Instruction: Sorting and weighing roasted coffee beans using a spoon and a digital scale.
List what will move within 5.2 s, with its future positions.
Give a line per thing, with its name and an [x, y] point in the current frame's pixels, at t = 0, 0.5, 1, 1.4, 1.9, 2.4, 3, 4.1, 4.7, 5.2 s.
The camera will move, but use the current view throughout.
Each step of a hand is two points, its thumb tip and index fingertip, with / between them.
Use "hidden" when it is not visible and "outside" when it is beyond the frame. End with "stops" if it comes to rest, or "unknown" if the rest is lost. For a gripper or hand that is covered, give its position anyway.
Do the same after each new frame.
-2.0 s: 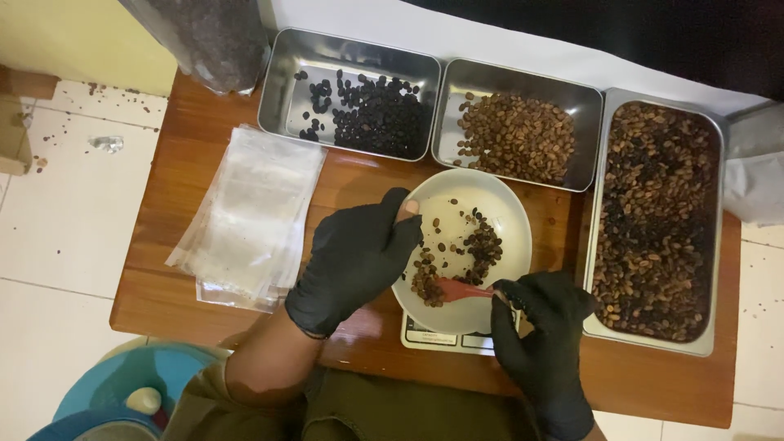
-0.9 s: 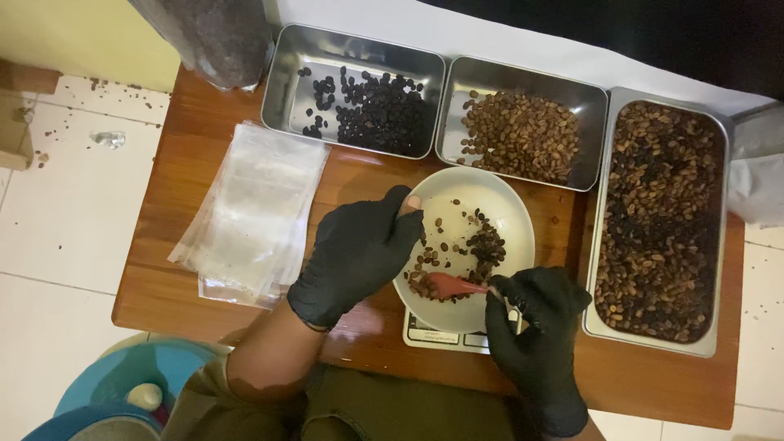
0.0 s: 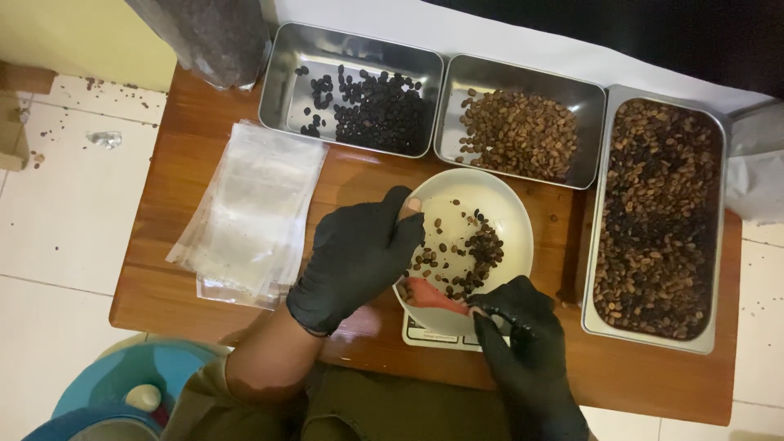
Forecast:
red spoon: [443, 301] [481, 267] [469, 266] [447, 278] [438, 290] [431, 300] [459, 279] [432, 296] [481, 237] [447, 260]
right hand: [477, 308]/[470, 314] [516, 276]/[508, 280] [498, 277]/[494, 280] [476, 287]/[470, 282] [470, 301]/[463, 310] [466, 315]/[459, 322] [494, 291]/[487, 295] [465, 311]/[455, 311] [507, 261]/[502, 259] [469, 281]/[465, 277]

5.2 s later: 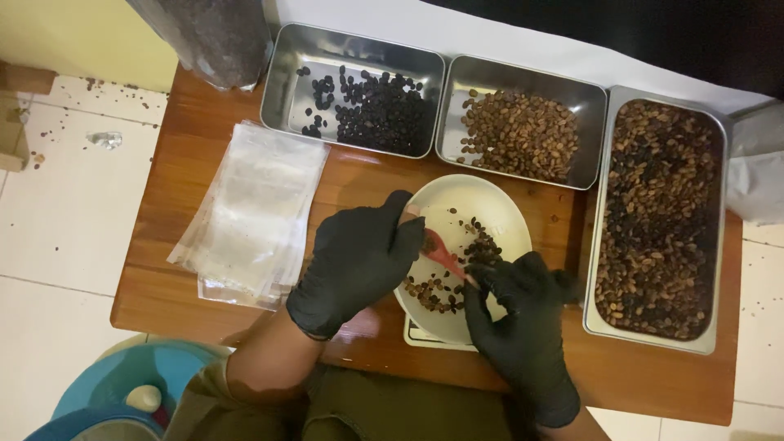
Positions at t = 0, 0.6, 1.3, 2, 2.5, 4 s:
red spoon: [448, 261] [443, 276] [435, 308] [492, 269] [489, 274] [461, 309]
right hand: [471, 282]/[466, 278] [466, 304]/[464, 297] [466, 325]/[462, 334] [522, 285]/[516, 287] [520, 290]/[513, 291] [493, 317]/[488, 319]

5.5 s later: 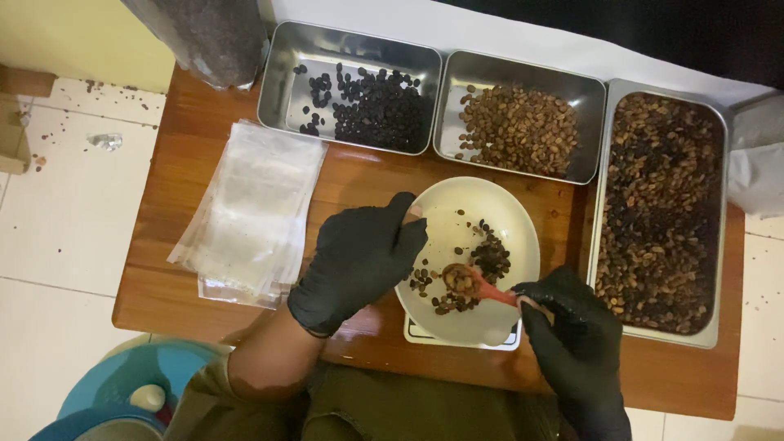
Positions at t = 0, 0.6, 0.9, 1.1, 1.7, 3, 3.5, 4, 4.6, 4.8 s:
red spoon: [488, 290] [505, 261] [507, 262] [504, 263] [502, 264] [607, 139] hidden hidden [519, 302] [529, 294]
left hand: [416, 220]/[411, 214] [466, 251]/[466, 222] [471, 245]/[477, 239] [464, 239]/[475, 233] [476, 246]/[476, 224] [469, 284]/[481, 252] [437, 253]/[452, 235] [423, 348]/[446, 325] outside [306, 374]/[310, 367]
right hand: [526, 299]/[514, 296] [542, 278]/[535, 275] [540, 275]/[528, 277] [537, 274]/[527, 276] [534, 276]/[526, 273] [625, 179]/[622, 169] unknown

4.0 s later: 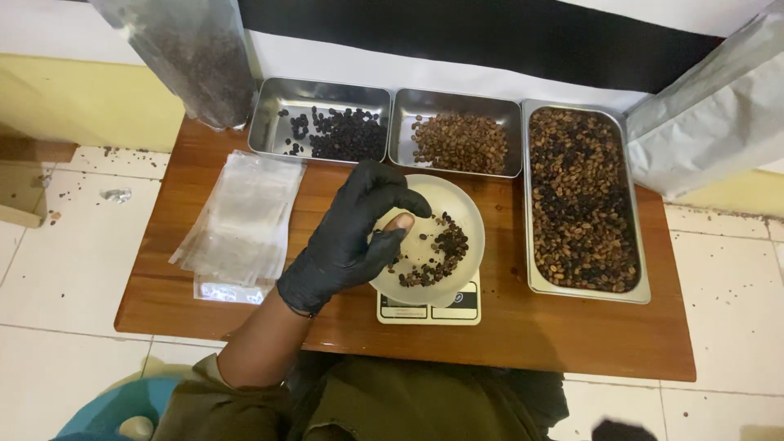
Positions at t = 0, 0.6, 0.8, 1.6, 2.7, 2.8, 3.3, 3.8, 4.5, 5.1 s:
red spoon: hidden [497, 260] [506, 258] [524, 265] [523, 267] [523, 268] [527, 271] [518, 275] [519, 276] [514, 180]
white plastic bowl: [426, 240] [426, 240] [426, 240] [426, 240] [426, 240] [426, 240] [426, 240] [426, 240] [445, 217] [464, 182]
left hand: [411, 215]/[427, 202] [330, 325]/[329, 334] [312, 339]/[315, 338] [300, 294]/[283, 287] [307, 288]/[291, 278] [309, 287]/[295, 277] [306, 302]/[302, 298] [356, 253]/[355, 210] [392, 219]/[401, 216] [412, 144]/[429, 131]
right hand: [669, 403]/[665, 406] [524, 281]/[524, 275] [533, 277]/[530, 274] [548, 287]/[549, 280] [553, 286]/[553, 282] [552, 288]/[548, 290] [556, 287]/[556, 283] [553, 289]/[549, 286] [555, 290]/[551, 285] [553, 184]/[551, 178]

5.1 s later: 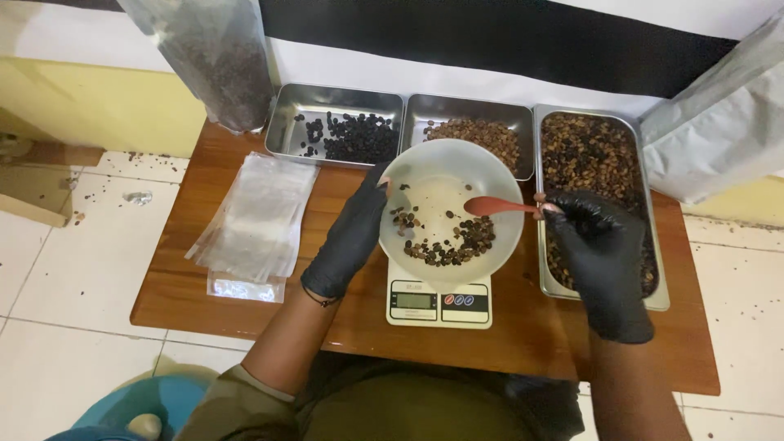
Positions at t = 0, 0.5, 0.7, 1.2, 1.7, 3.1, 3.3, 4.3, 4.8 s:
red spoon: [503, 206] [496, 165] [493, 165] [479, 193] [469, 204] [478, 230] [484, 216] [474, 168] [471, 194]
white plastic bowl: [450, 212] [451, 194] [448, 193] [443, 198] [442, 200] [444, 207] [446, 209] [450, 206] [445, 198]
left hand: [389, 177]/[409, 160] [388, 147]/[409, 143] [387, 150]/[404, 139] [394, 147]/[415, 144] [397, 151]/[411, 151] [408, 165]/[413, 148] [404, 164]/[416, 156] [404, 166]/[420, 160] [398, 155]/[416, 151]
right hand: [545, 208]/[543, 202] [540, 174]/[535, 162] [536, 168]/[528, 160] [513, 186]/[502, 171] [499, 197]/[489, 182] [505, 208]/[496, 200] [511, 190]/[499, 189] [515, 152]/[512, 144] [498, 181]/[490, 174]

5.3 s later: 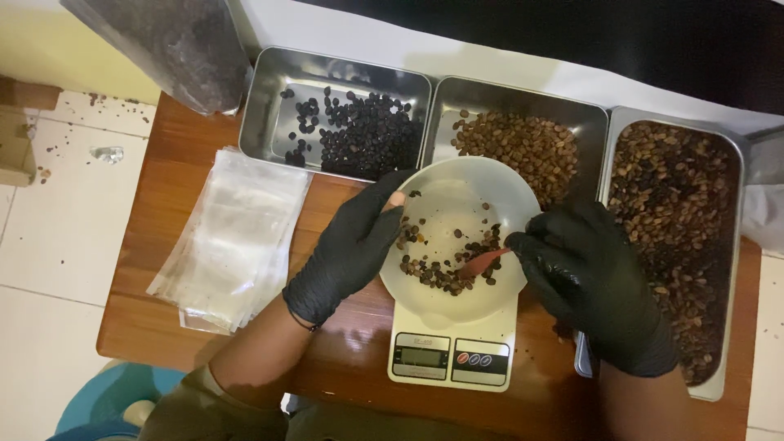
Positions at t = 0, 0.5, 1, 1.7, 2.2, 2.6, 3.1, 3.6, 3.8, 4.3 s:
red spoon: [486, 260] [492, 269] [482, 276] [449, 282] [442, 280] [444, 282] [525, 234] [602, 177] [542, 230] [518, 237]
left hand: [399, 199]/[423, 174] [399, 202]/[419, 171] [400, 206]/[424, 176] [401, 202]/[418, 178] [402, 209]/[423, 183] [409, 200]/[412, 169] [395, 205]/[422, 210] [394, 209]/[418, 207] [398, 208]/[427, 194] [407, 202]/[417, 174]
right hand: [519, 248]/[513, 236] [522, 251]/[519, 241] [514, 260]/[513, 255] [488, 271]/[480, 260] [485, 271]/[469, 251] [488, 270]/[472, 246] [579, 226]/[559, 222] [649, 203]/[659, 208] [597, 245]/[592, 225] [565, 250]/[559, 235]

